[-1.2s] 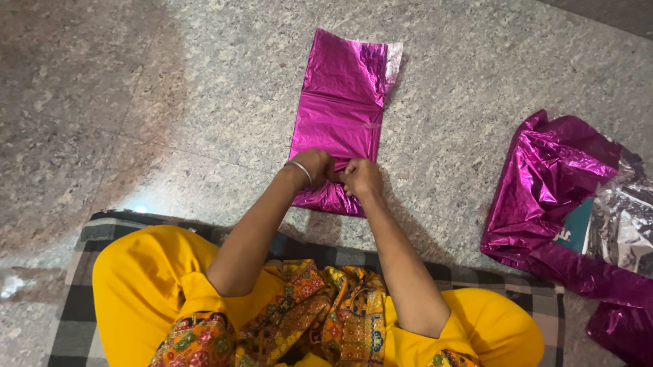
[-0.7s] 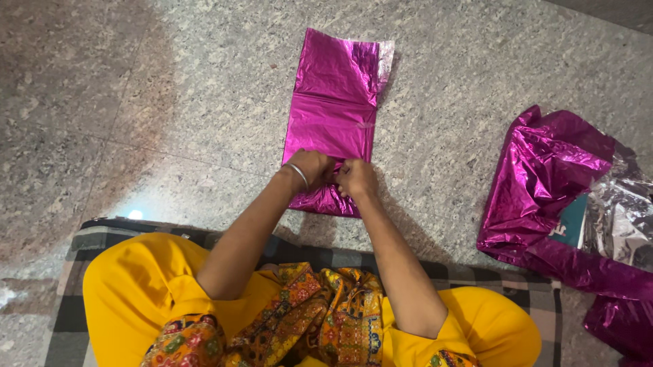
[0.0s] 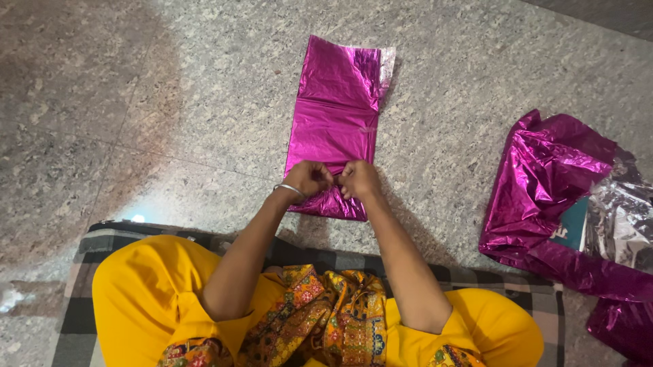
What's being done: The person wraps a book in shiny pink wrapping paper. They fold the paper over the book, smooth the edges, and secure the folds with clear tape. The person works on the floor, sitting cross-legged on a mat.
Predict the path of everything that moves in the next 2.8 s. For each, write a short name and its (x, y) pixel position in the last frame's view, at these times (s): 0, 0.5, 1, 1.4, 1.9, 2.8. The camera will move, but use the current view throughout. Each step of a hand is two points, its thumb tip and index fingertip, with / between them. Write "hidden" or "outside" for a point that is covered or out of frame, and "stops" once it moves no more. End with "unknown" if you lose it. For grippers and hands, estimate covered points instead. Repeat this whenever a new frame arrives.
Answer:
left hand: (327, 186)/(328, 182) (322, 180)/(322, 173) (321, 188)/(327, 181) (324, 187)/(324, 164) (330, 183)/(327, 179) (336, 180)/(324, 177)

